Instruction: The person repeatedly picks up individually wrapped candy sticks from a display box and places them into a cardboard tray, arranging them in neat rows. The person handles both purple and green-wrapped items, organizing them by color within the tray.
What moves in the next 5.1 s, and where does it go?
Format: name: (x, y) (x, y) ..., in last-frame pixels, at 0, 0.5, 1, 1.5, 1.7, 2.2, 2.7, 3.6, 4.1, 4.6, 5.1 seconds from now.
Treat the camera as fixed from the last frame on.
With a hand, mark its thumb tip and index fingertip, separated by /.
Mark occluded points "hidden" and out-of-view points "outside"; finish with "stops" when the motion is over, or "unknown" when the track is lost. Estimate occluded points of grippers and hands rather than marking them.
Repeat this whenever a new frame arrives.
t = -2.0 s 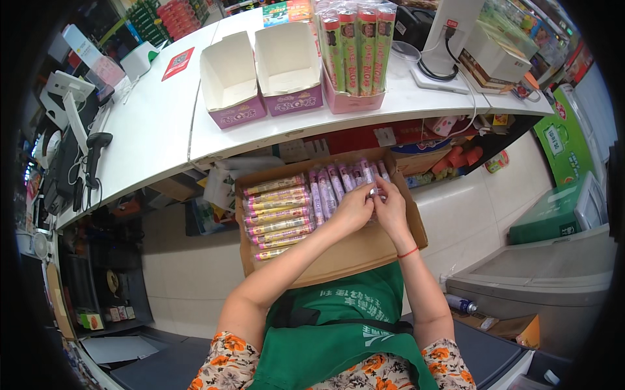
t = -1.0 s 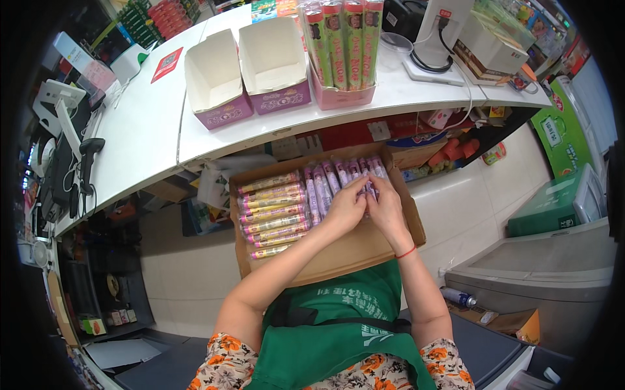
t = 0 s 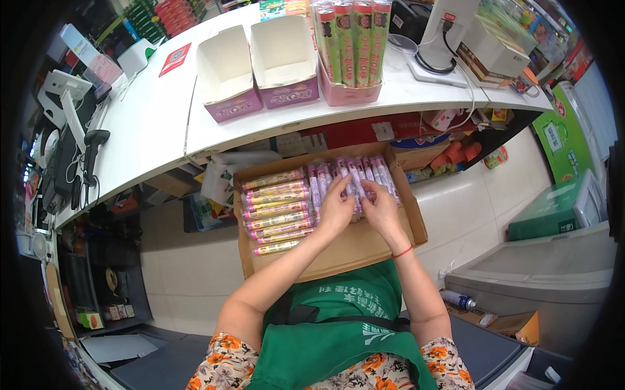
purple wrapped candy stick: (358, 179) (373, 177) (372, 179) (358, 184) stops
left hand: (351, 195)/(349, 175) (373, 195)/(377, 177) (374, 205)/(371, 184) (352, 211)/(339, 181) (348, 213)/(341, 181) (346, 218)/(341, 179) (334, 225)/(330, 184) (337, 226)/(333, 196) (337, 225)/(326, 189) (334, 225)/(339, 185) (334, 222)/(327, 187)
right hand: (363, 198)/(364, 181) (382, 194)/(381, 179) (389, 197)/(387, 181) (362, 199)/(359, 183) (350, 204)/(346, 184) (346, 208)/(344, 185) (335, 225)/(335, 186) (340, 222)/(338, 189) (338, 218)/(335, 191) (342, 222)/(340, 187) (341, 216)/(345, 185)

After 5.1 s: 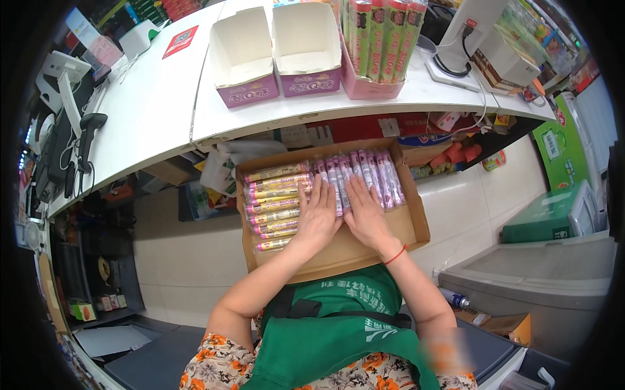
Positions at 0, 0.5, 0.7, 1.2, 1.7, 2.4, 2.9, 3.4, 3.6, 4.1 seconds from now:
yellow wrapped candy stick: (281, 242) (281, 242) (281, 242) (281, 242) (281, 242) (281, 242) (281, 242) (295, 251) (295, 237) (290, 173)
left hand: (338, 217)/(332, 181) (341, 212)/(336, 181) (349, 221)/(335, 182) (354, 226)/(349, 191) (357, 230)/(355, 196) (321, 232)/(313, 188) (299, 242)/(298, 203) (282, 248)/(285, 241) (284, 241)/(284, 232) (279, 190)/(280, 179)
right hand: (346, 210)/(351, 180) (332, 208)/(345, 178) (345, 216)/(357, 177) (356, 226)/(356, 187) (356, 234)/(359, 194) (351, 225)/(355, 191) (320, 233)/(316, 210) (319, 252)/(317, 243) (323, 240)/(319, 230) (318, 187)/(314, 177)

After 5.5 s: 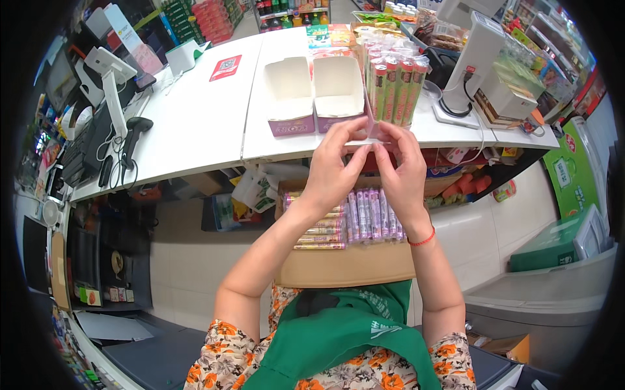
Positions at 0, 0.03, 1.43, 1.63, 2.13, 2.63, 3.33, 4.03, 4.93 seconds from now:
green candy stick with red ends: (378, 96) (378, 96) (379, 90) (378, 90) (377, 91) (376, 91) (372, 89) (373, 83) (379, 71)
left hand: (366, 149)/(366, 121) (368, 143)/(367, 113) (373, 110)/(375, 82) (370, 110)/(373, 81) (369, 111)/(370, 78) (362, 111)/(368, 76) (369, 99)/(362, 71) (372, 91)/(367, 64) (376, 83)/(372, 60)
right hand: (378, 145)/(381, 125) (380, 140)/(385, 118) (383, 114)/(386, 90) (383, 119)/(384, 90) (390, 124)/(382, 88) (386, 124)/(380, 85) (380, 126)/(377, 82) (378, 127)/(379, 82) (389, 122)/(388, 72)

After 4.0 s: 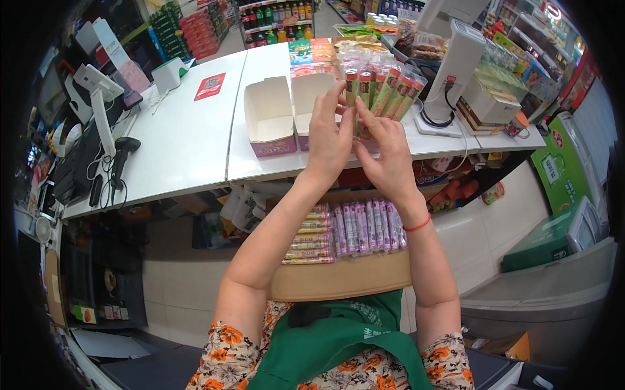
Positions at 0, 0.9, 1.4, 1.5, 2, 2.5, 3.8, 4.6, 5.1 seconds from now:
green candy stick with red ends: (352, 101) (357, 89) (350, 86) (343, 94) (338, 188) (332, 248) (315, 270) stops
left hand: (352, 108)/(346, 82) (355, 100)/(350, 78) (356, 96)/(344, 75) (352, 104)/(339, 84) (312, 179)/(304, 163) (306, 251)/(304, 244) (295, 274)/(296, 267) (331, 256)/(329, 250) (372, 192)/(373, 183)
right hand: (359, 144)/(357, 100) (369, 138)/(366, 90) (369, 131)/(369, 92) (369, 135)/(369, 104) (377, 202)/(373, 186) (366, 251)/(361, 242) (343, 271)/(342, 262) (350, 248)/(351, 243) (370, 192)/(371, 185)

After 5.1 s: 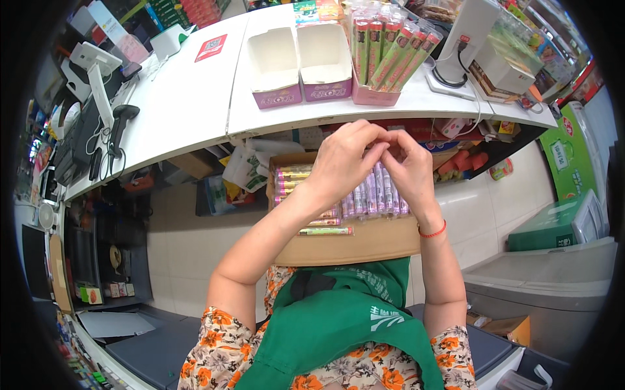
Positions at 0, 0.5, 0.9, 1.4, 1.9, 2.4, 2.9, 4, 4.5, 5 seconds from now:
green candy stick with red ends: (390, 58) (390, 58) (392, 57) (387, 51) (392, 50) (373, 99) (351, 164) (319, 234) stops
left hand: (382, 146)/(383, 137) (383, 82)/(386, 65) (381, 74)/(382, 53) (385, 58)/(384, 39) (398, 54)/(387, 36) (365, 97)/(344, 63) (323, 165)/(319, 134) (303, 239)/(303, 230) (299, 239)/(303, 230) (294, 241)/(297, 230)
right hand: (379, 146)/(381, 139) (393, 92)/(397, 74) (390, 85)/(397, 65) (390, 77)/(393, 52) (393, 70)/(402, 45) (384, 122)/(383, 98) (368, 177)/(368, 160) (338, 240)/(336, 231) (339, 242)/(336, 233) (350, 240)/(349, 233)

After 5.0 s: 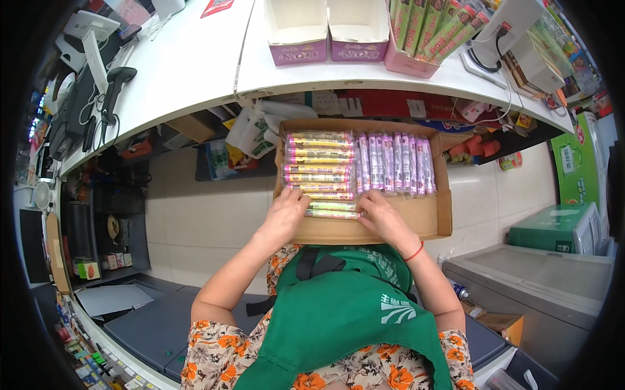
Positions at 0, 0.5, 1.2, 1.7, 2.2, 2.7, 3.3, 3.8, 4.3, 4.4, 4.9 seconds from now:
green candy stick with red ends: (447, 32) (447, 32) (447, 32) (447, 32) (444, 29) (443, 29) (446, 23) (433, 43) (407, 97) (401, 108) (363, 168)
green candy stick with red ends: (460, 38) (460, 38) (460, 38) (460, 38) (458, 34) hidden hidden (412, 136) stops
left hand: (302, 214)/(305, 203) (326, 209)/(326, 198) (401, 137)/(406, 124) (437, 73)/(446, 55) (439, 60)/(447, 35) (441, 36)/(440, 14) (451, 22)/outside (439, 49)/(428, 28) (397, 100)/(392, 75) (383, 108)/(377, 81) (329, 172)/(327, 152)
right hand: (361, 217)/(362, 210) (364, 207)/(365, 200) (407, 135)/(409, 128) (444, 72)/(449, 62) (440, 50)/(448, 42) (435, 40)/(442, 31) (438, 45)/(447, 28) (430, 74)/(438, 60) (421, 121)/(429, 100) (419, 130)/(425, 109) (390, 181)/(392, 169)

